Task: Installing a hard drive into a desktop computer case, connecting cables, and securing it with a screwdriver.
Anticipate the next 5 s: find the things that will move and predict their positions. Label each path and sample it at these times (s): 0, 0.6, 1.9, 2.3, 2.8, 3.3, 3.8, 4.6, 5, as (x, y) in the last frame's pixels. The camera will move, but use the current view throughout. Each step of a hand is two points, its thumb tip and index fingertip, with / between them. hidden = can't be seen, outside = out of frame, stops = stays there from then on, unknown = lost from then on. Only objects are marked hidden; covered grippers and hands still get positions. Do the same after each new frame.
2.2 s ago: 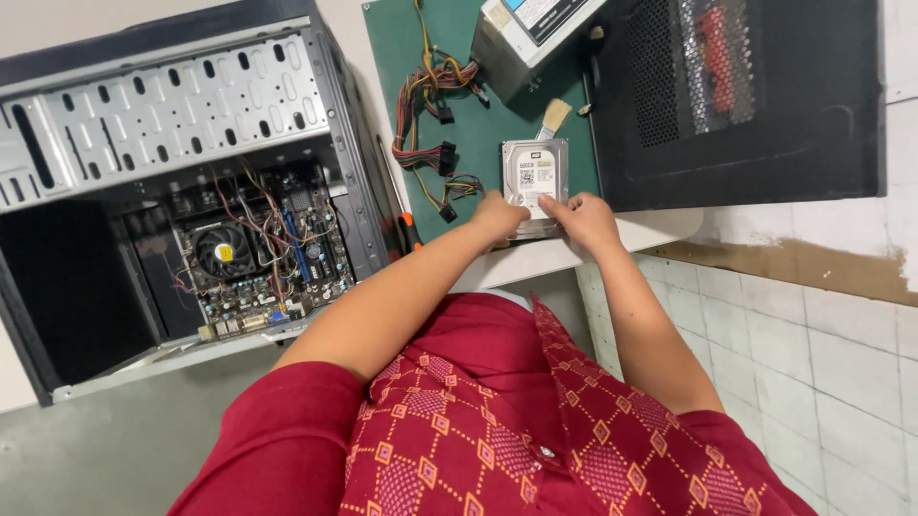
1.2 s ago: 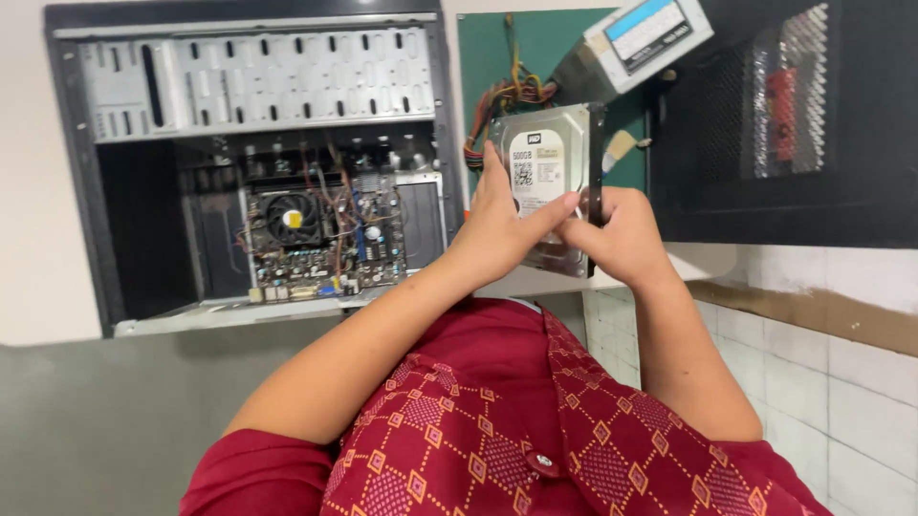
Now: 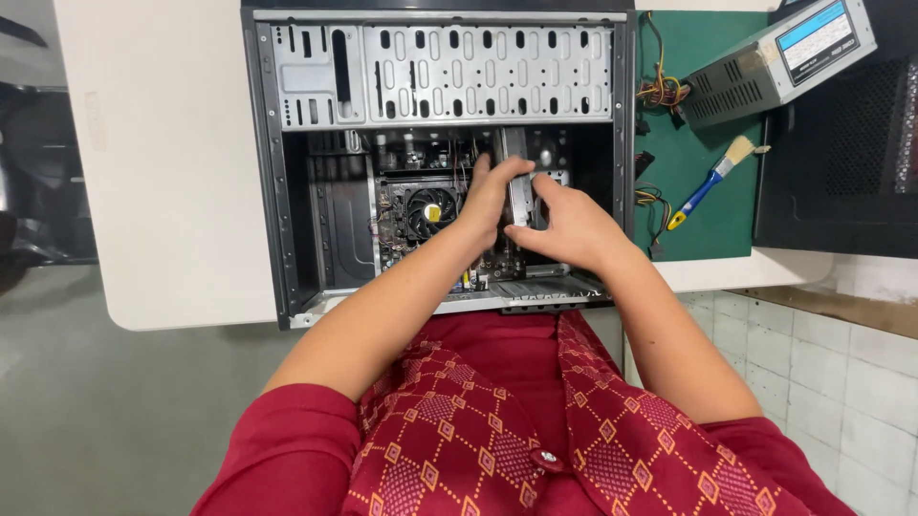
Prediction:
silver hard drive: (516, 183) (504, 157) (502, 131) (499, 127) (501, 124) hidden hidden hidden hidden
left hand: (534, 163)/(498, 155) (519, 149)/(481, 135) (544, 119)/(491, 128) (537, 126)/(500, 133) (534, 120)/(499, 126) (516, 113)/(483, 128) (526, 109)/(491, 129) (541, 107)/(502, 133) (517, 132)/(514, 117)
right hand: (508, 232)/(534, 209) (489, 216)/(516, 195) (487, 172)/(507, 154) (514, 143)/(519, 147) (522, 174)/(512, 158) (513, 176)/(507, 174) (546, 140)/(544, 131) (536, 111)/(534, 98) (525, 107)/(526, 103)

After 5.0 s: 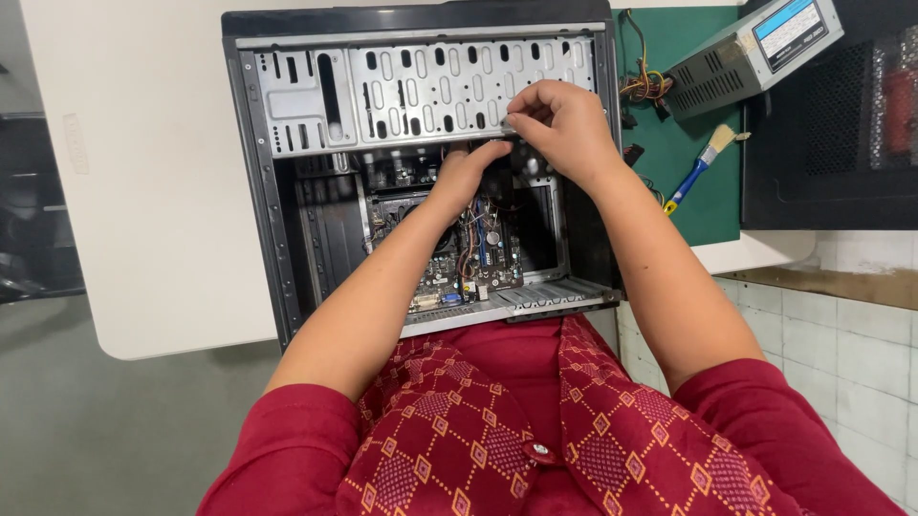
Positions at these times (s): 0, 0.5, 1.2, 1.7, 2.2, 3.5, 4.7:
left hand: (507, 144)/(501, 128) (507, 146)/(505, 140) (508, 148)/(503, 147) (508, 148)/(498, 143) (507, 146)/(505, 141) (509, 141)/(497, 141) (508, 141)/(503, 131)
right hand: (513, 118)/(513, 115) (508, 122)/(504, 125) (511, 120)/(504, 124) (507, 120)/(503, 120) (502, 120)/(504, 119) (576, 80)/(575, 68) (508, 104)/(503, 104)

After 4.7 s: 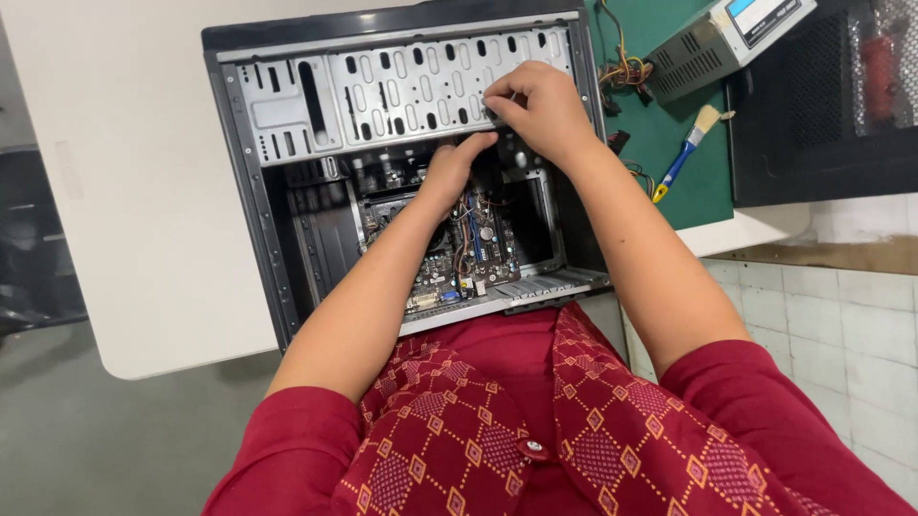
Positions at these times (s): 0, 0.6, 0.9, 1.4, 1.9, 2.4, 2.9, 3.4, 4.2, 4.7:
small metal screw: (486, 103) (489, 116) (498, 108) (490, 118) (488, 118) (491, 118) (492, 114) (493, 116) (501, 117) (501, 117)
left hand: (493, 135)/(488, 127) (492, 138)/(490, 124) (493, 137)/(490, 132) (493, 136)/(486, 133) (492, 137)/(485, 120) (492, 137)/(485, 124) (494, 134)/(484, 135) (495, 136)/(483, 140) (495, 139)/(465, 144) (503, 140)/(466, 152)
right hand: (490, 99)/(485, 100) (491, 113)/(489, 113) (501, 107)/(504, 106) (493, 116)/(492, 115) (491, 119)/(488, 117) (495, 112)/(494, 119) (493, 109)/(496, 115) (493, 113)/(497, 118) (654, 84)/(665, 73) (580, 181)/(583, 181)

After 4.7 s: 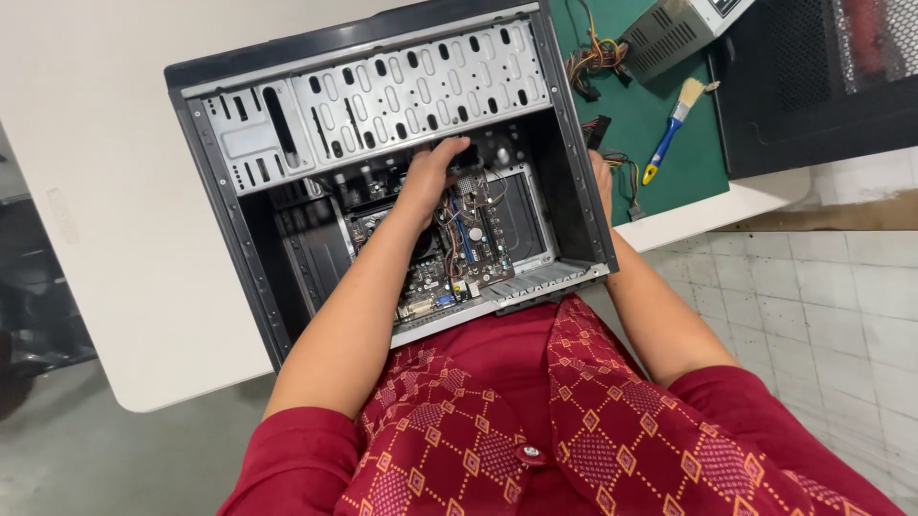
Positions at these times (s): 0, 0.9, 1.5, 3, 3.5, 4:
orange and black screwdriver: hidden (579, 129) (567, 123) hidden hidden (516, 60)
left hand: (475, 141)/(444, 155) (465, 140)/(438, 148) (465, 142)/(439, 149) (469, 138)/(454, 144) (467, 137)/(454, 144) (460, 141)/(461, 138)
right hand: (568, 169)/(571, 168) (602, 155)/(582, 118) (601, 136)/(577, 112) unknown

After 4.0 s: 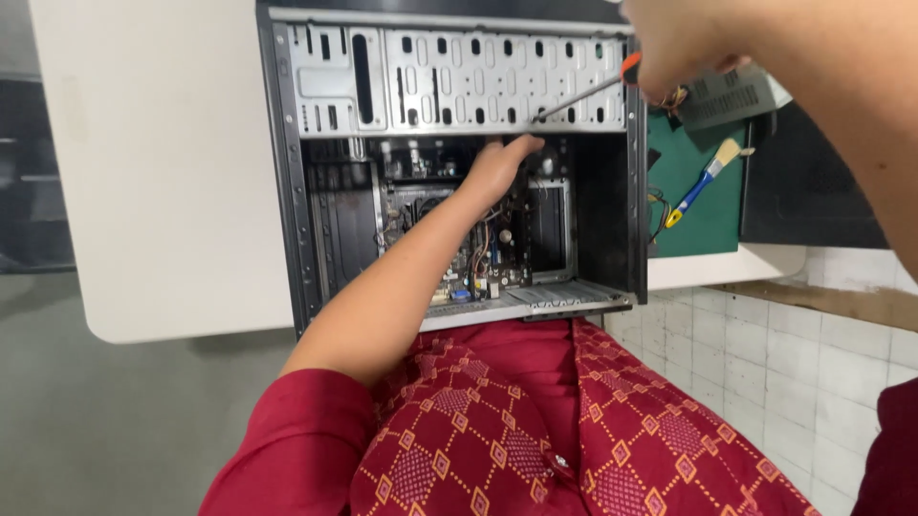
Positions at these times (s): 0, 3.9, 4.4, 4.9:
left hand: (540, 140)/(528, 137) (539, 140)/(503, 148) stops

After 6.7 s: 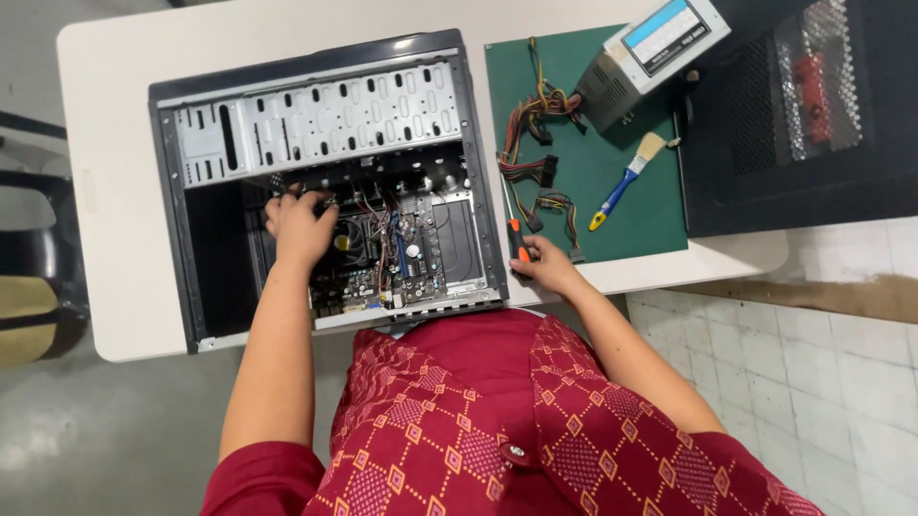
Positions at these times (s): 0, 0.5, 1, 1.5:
left hand: (336, 206)/(327, 197) (386, 228)/(362, 184) (382, 221)/(369, 210) (374, 214)/(371, 217)
right hand: (509, 267)/(516, 244) (536, 244)/(542, 218) (562, 189)/(567, 157) (513, 227)/(512, 204)

